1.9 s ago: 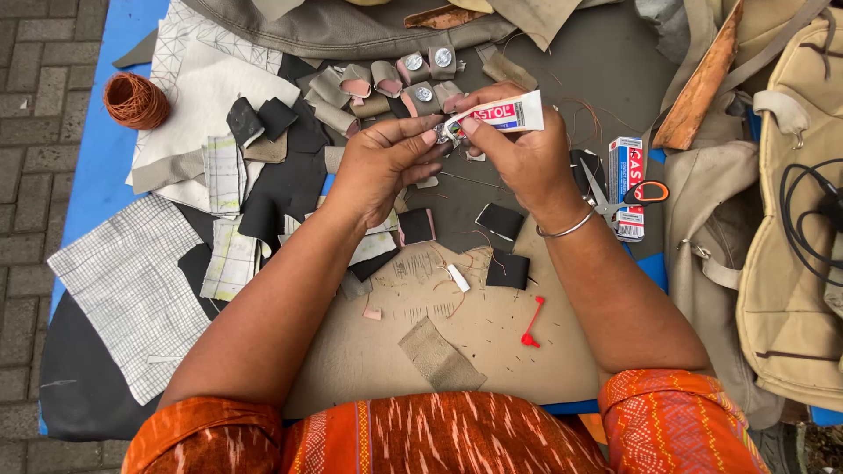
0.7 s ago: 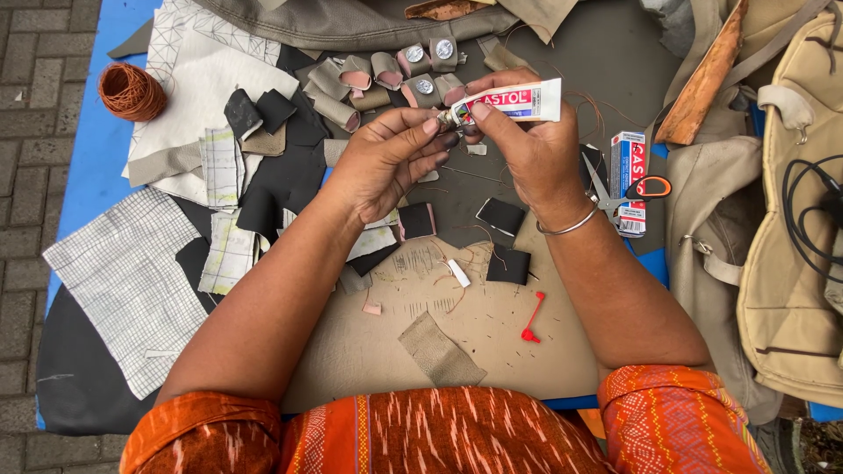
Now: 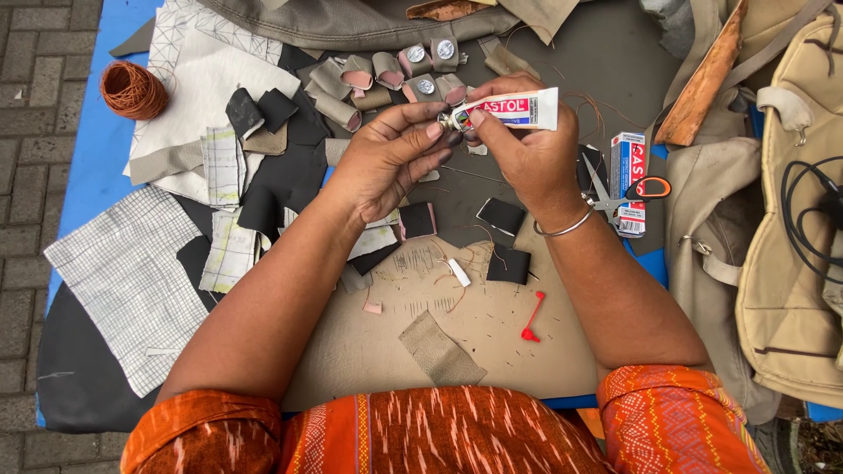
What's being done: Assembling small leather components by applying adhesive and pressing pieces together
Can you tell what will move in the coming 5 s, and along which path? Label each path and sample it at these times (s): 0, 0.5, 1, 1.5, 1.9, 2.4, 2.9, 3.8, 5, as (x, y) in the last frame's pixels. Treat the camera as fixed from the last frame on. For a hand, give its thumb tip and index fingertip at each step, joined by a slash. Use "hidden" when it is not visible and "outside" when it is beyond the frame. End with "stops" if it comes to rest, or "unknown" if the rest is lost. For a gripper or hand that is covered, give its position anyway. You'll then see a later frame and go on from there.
white Castol glue tube: (511, 111) (507, 110) (506, 113) (505, 114) (539, 97) (578, 54) (553, 115) stops
silver metal snap button: (445, 122) (446, 124) (447, 123) (446, 124) (445, 121) (431, 111) (399, 86) (417, 98) (435, 124)
left hand: (437, 130)/(441, 108) (438, 131)/(443, 110) (439, 133)/(446, 112) (440, 134)/(446, 113) (438, 132)/(447, 109) (424, 119)/(428, 97) (393, 94)/(391, 77) (414, 109)/(409, 87) (438, 128)/(438, 108)
right hand: (477, 109)/(478, 97) (477, 109)/(475, 99) (477, 109)/(474, 102) (475, 110)/(472, 105) (501, 92)/(500, 82) (545, 52)/(552, 27) (490, 125)/(468, 101) (452, 130)/(446, 107) (438, 145)/(443, 96)

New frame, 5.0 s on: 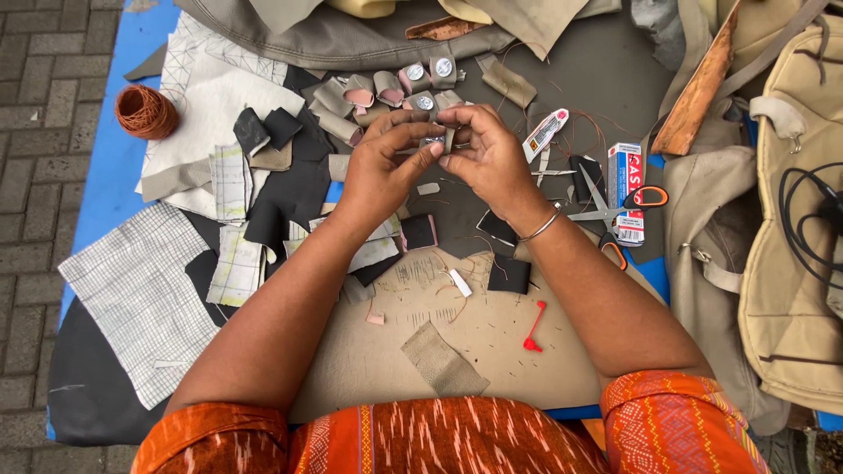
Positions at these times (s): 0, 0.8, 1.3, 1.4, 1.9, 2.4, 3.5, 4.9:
left hand: (437, 144)/(438, 126) (442, 161)/(426, 124) (441, 155)/(424, 123) (441, 153)/(426, 125) (442, 158)/(430, 126) (443, 160)/(433, 130) (428, 142)/(421, 130) (398, 120)/(388, 98)
right hand: (439, 160)/(442, 114) (441, 152)/(442, 117) (443, 148)/(444, 115) (442, 147)/(442, 116) (437, 151)/(436, 127) (436, 159)/(441, 138) (438, 151)/(439, 127) (448, 143)/(439, 117)

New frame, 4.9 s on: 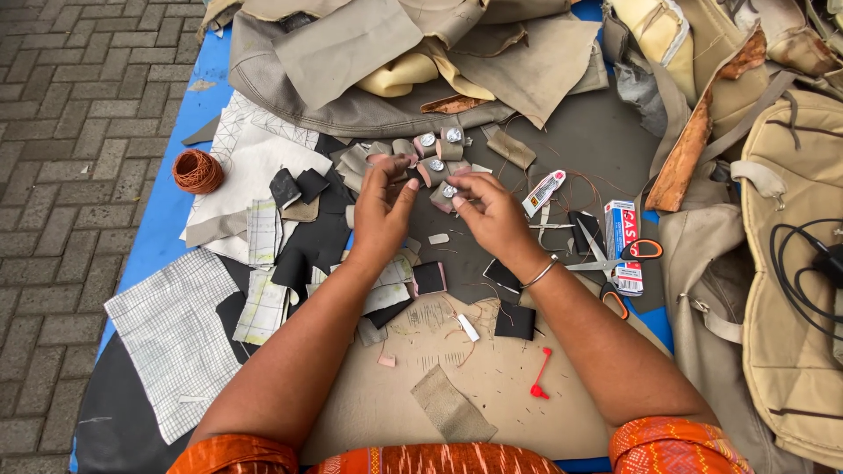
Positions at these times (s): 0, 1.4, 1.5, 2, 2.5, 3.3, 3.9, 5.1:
silver metal snap button: (522, 231) (522, 231) (522, 231) (519, 220) (499, 210) (461, 190) (447, 190) (454, 157)
grey leather loop with pink lining: (378, 153) (378, 153) (378, 153) (410, 166) (418, 170) (444, 193) (434, 180) (447, 159)
left hand: (414, 179)/(406, 160) (374, 163)/(355, 145) (382, 163)/(365, 143) (407, 178)/(415, 142) (408, 182)/(411, 153) (440, 194)/(442, 177) (439, 190)/(436, 173) (451, 159)/(453, 142)
right hand: (458, 199)/(450, 176) (506, 166)/(495, 161) (500, 175)/(489, 172) (519, 234)/(520, 219) (499, 208)/(496, 193) (465, 189)/(467, 176) (459, 196)/(449, 193) (460, 140)/(465, 131)

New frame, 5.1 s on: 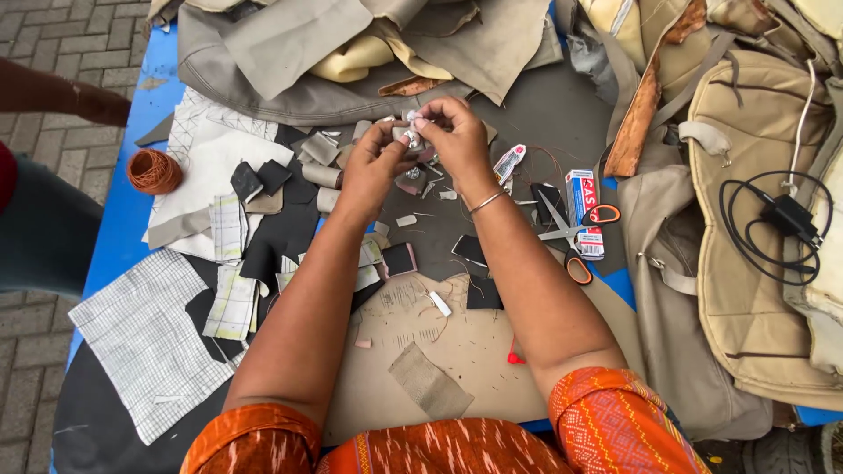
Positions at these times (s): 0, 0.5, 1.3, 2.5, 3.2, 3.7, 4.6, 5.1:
white Castol glue tube: (508, 162) (508, 162) (508, 162) (514, 177) (472, 74) (465, 72) (502, 62) (474, 73)
grey leather loop with pink lining: (406, 140) (399, 134) (407, 136) (409, 138) (410, 142) (417, 144) (424, 161) (424, 166)
left hand: (408, 139)/(409, 123) (393, 127)/(394, 118) (406, 132)/(404, 115) (397, 130)/(400, 117) (405, 133)/(405, 113) (409, 128)/(417, 118) (414, 146)/(436, 132) (417, 154)/(437, 142)
right hand: (417, 121)/(420, 111) (420, 125)/(414, 114) (415, 132)/(413, 127) (527, 176)/(521, 165) (458, 100)/(459, 95) (460, 88)/(459, 76) (495, 73)/(492, 65) (468, 93)/(465, 89)

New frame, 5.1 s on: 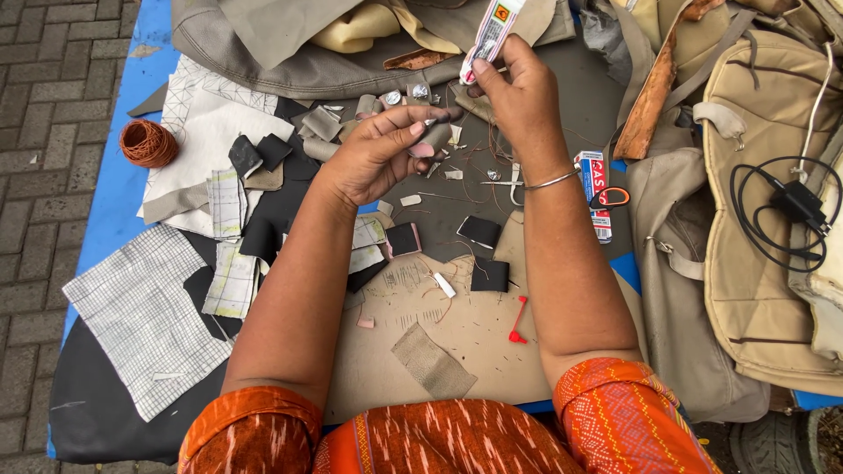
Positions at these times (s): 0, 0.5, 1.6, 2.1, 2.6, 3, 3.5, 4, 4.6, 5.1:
white Castol glue tube: (490, 37) (520, 28) (444, 51) (450, 49) (452, 49) (461, 43) (528, 23) (534, 119) (535, 115) (535, 106)
silver metal snap button: (429, 122) (430, 125) (409, 90) (412, 87) (415, 86) (419, 89) (415, 91) (396, 82) (401, 83) (410, 88)
grey leather loop with pink lining: (431, 141) (428, 140) (419, 115) (423, 114) (423, 116) (425, 117) (422, 116) (403, 108) (409, 109) (416, 115)
silver metal snap button: (494, 175) (494, 175) (494, 175) (494, 175) (494, 175) (494, 175) (494, 175) (494, 175) (490, 140) (506, 91)
left hand: (424, 128)/(445, 116) (424, 128)/(441, 118) (400, 83)/(411, 94) (406, 87)/(420, 89) (407, 88)/(417, 96) (412, 92)/(420, 97) (408, 92)/(413, 100) (391, 86)/(399, 83) (398, 87)/(409, 81) (406, 94)/(414, 91)
right hand: (479, 64)/(475, 59) (504, 49)/(502, 38) (430, 85)/(433, 74) (437, 78)/(441, 73) (438, 80)/(443, 74) (446, 68)/(450, 69) (527, 33)/(521, 28) (542, 106)/(566, 100) (496, 137)/(493, 137) (511, 88)/(513, 70)

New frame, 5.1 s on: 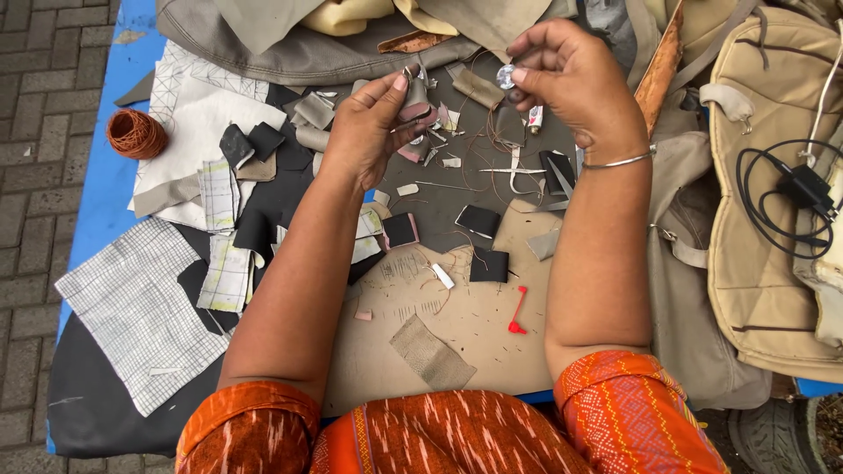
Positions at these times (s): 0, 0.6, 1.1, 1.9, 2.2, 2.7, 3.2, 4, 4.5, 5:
silver metal snap button: (407, 74) (419, 80) (414, 76) (405, 69) (394, 79) (416, 91) (406, 90) (399, 92) (371, 70) (332, 40)
grey leather loop with pink lining: (414, 103) (431, 112) (429, 113) (410, 99) (398, 103) (411, 103) (413, 96) (401, 97) (334, 85) (330, 45)
silver metal snap button: (507, 76) (433, 85) (453, 56) (475, 134) stops
left hand: (402, 81)/(411, 77) (417, 87)/(429, 86) (421, 92)/(435, 83) (398, 79)/(406, 72) (393, 88)/(398, 73) (421, 103)/(418, 74) (410, 89)/(413, 67) (398, 88)/(394, 73) (350, 95)/(333, 59) (326, 38)/(310, 29)
right hand: (513, 74)/(514, 54) (439, 85)/(437, 74) (457, 56)/(461, 47) (495, 128)/(472, 124) (487, 98)/(474, 95) (421, 86)/(424, 83) (430, 85)/(424, 81) (466, 129)/(457, 128) (729, 1)/(733, 28) (805, 51)/(784, 52)

